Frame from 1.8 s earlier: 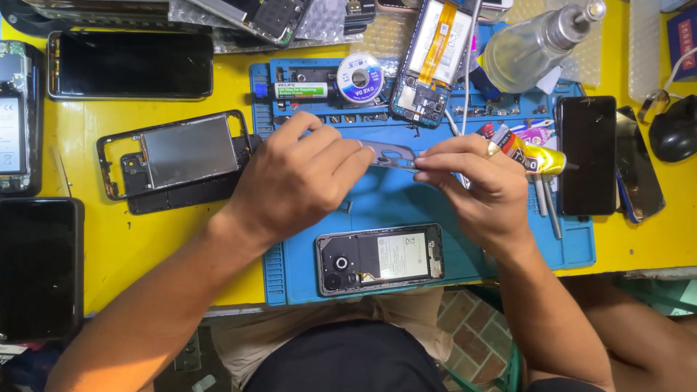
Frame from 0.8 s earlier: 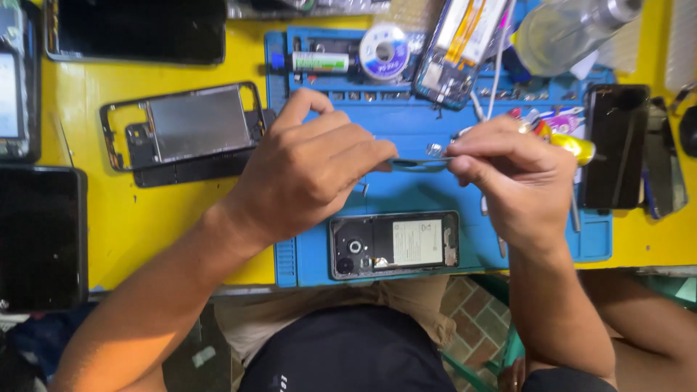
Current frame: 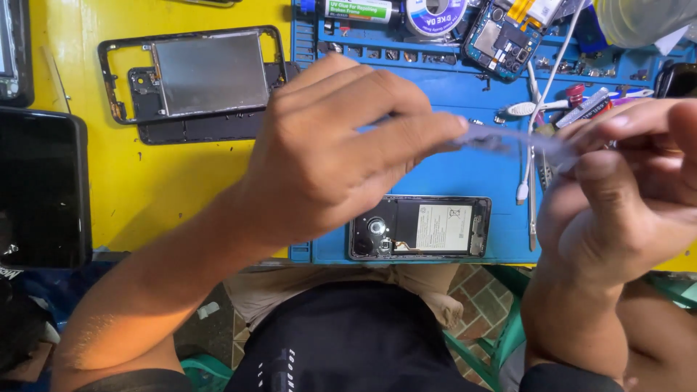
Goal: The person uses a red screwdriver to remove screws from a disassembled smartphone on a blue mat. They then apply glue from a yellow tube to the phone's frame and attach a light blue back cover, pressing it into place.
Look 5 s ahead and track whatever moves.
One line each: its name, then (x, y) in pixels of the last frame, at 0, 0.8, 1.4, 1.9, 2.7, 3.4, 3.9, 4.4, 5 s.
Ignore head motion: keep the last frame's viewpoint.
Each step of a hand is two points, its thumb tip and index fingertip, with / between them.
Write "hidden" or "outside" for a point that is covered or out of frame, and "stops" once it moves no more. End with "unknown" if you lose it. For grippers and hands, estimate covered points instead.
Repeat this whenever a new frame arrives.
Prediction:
light blue phone back cover: (479, 138) (468, 209) (409, 225) (408, 225) (412, 226) (419, 227) (420, 224) stops
left hand: (446, 129)/(456, 122) (345, 214)/(345, 208) (349, 236)/(345, 224) (348, 233)/(345, 226) (381, 231)/(376, 227) (405, 246)/(413, 238) (419, 241)/(416, 244) (422, 240)/(412, 250) (401, 243)/(417, 234)
right hand: (578, 155)/(630, 126) (468, 257)/(479, 207) (444, 273)/(425, 225) (441, 270)/(425, 224) (435, 269)/(421, 227) (480, 259)/(478, 254) (495, 257)/(485, 246) (502, 213)/(493, 204) (454, 203)/(450, 179)

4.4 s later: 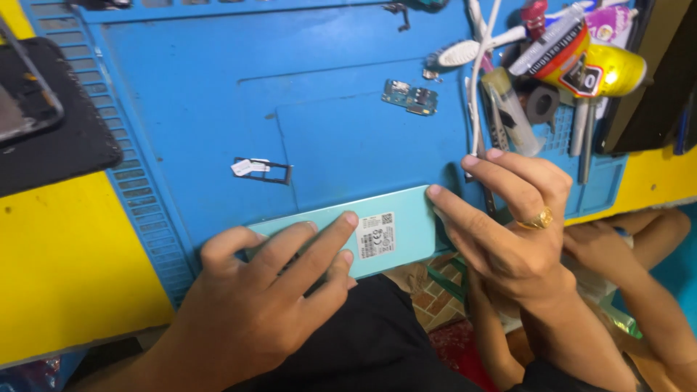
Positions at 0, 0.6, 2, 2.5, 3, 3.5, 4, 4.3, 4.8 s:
light blue phone back cover: (343, 234) (342, 244) (338, 244) (340, 248) (355, 248) (359, 235) (358, 240) (357, 245) (334, 250)
left hand: (344, 267)/(332, 284) (311, 287)/(334, 263) (241, 282)/(244, 248) (282, 232)/(277, 230) (357, 246)/(352, 220) (363, 271)/(357, 210) (358, 275)/(358, 213) (320, 295)/(345, 230) (231, 171)/(225, 172)
right hand: (446, 204)/(432, 193) (380, 207)/(369, 176) (375, 256)/(369, 216) (374, 260)/(367, 221) (374, 265)/(374, 220) (446, 227)/(439, 210) (418, 303)/(388, 271) (393, 297)/(372, 279) (329, 228)/(320, 204)

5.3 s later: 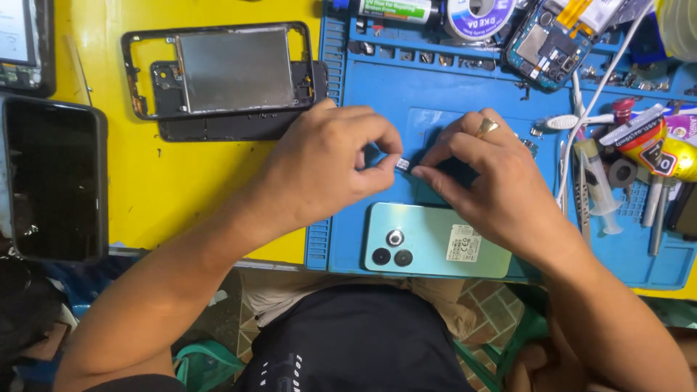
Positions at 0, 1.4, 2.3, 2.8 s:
SIM card tray: (405, 166) (442, 109) (434, 96) (444, 81)
left hand: (389, 157)/(389, 157) (428, 110)/(427, 101) (417, 97)/(423, 77) (420, 90)/(419, 78)
right hand: (417, 176)/(428, 166) (465, 116)/(467, 104) (459, 118)/(458, 105) (409, 161)/(404, 155)

